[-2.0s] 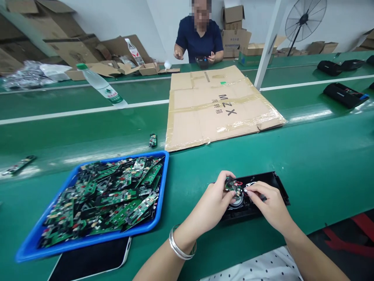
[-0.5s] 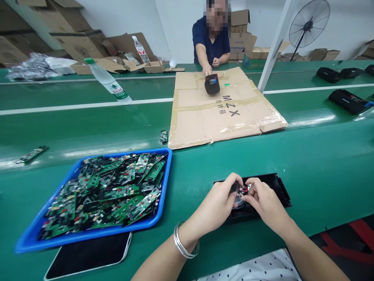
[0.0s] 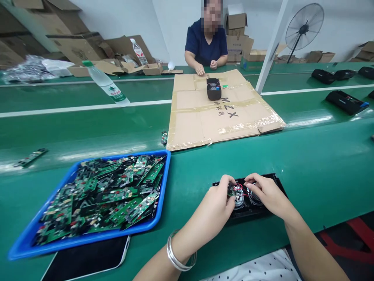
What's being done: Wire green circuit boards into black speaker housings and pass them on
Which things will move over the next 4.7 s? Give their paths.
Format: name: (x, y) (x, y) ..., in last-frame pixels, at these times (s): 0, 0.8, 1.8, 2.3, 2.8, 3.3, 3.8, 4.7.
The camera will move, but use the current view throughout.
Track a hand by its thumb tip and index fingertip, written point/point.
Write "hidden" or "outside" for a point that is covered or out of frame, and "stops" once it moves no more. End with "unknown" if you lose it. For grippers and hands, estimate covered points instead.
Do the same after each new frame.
green circuit board: (232, 190) (235, 187) (240, 188) (236, 185) (247, 189) (246, 192) (242, 191) (240, 186)
left hand: (232, 196)/(238, 187) (236, 191)/(239, 181) (236, 192)/(246, 188) (238, 191)/(242, 180) (234, 183)/(246, 177) (236, 184)/(236, 185) (232, 184)/(233, 186) (236, 185)/(237, 191)
right hand: (246, 187)/(243, 185) (248, 196)/(244, 199) (243, 191)/(245, 189) (240, 195)/(238, 186) (249, 199)/(241, 204) (246, 201)/(247, 211) (244, 200)/(244, 208) (241, 194)/(242, 197)

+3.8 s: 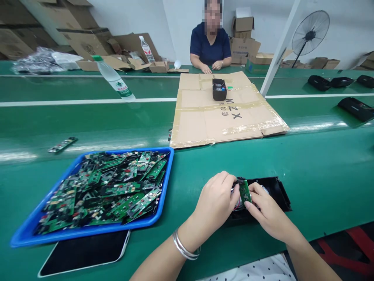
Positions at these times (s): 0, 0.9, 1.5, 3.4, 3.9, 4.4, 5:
green circuit board: (245, 192) (243, 186) (233, 184) hidden hidden hidden hidden
black speaker housing: (219, 89) (219, 89) (219, 89) (215, 91) (220, 120) (253, 177) (257, 194)
green circuit board: (170, 134) (170, 134) (170, 134) (166, 132) (161, 125) (188, 201) (205, 216)
left hand: (236, 185)/(236, 186) (240, 186)/(240, 192) (235, 193)/(231, 200) (165, 134)/(166, 132) (164, 129)/(162, 131) (188, 204)/(187, 210) (205, 223)/(205, 214)
right hand: (246, 201)/(246, 209) (244, 195)/(244, 198) (254, 218)/(242, 182) (218, 105)/(220, 101) (233, 122)/(229, 122) (252, 186)/(257, 194) (249, 224)/(236, 228)

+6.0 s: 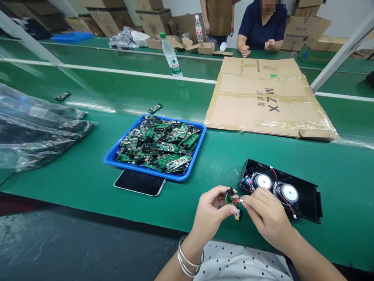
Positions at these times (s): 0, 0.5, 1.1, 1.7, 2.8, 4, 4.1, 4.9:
green circuit board: (234, 203) (234, 205) (246, 198) (268, 194) (256, 200) (268, 182) stops
left hand: (242, 211)/(236, 197) (242, 200)/(238, 196) (257, 210)/(251, 192) (265, 199)/(265, 188) (258, 201)/(257, 190) (272, 188)/(273, 179) stops
right hand: (247, 202)/(240, 206) (246, 206)/(239, 199) (253, 201)/(247, 205) (275, 200)/(274, 208) (306, 201)/(284, 197) (279, 191)/(275, 193) (279, 191)/(273, 194) (275, 191)/(273, 196)

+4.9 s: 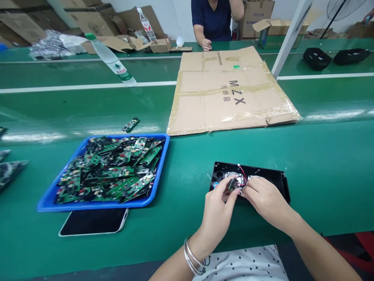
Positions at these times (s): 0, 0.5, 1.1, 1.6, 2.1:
right hand: (243, 192)/(244, 197) (241, 189)/(241, 187) (258, 182)/(256, 176) (248, 191)/(245, 196) (247, 189)/(247, 196)

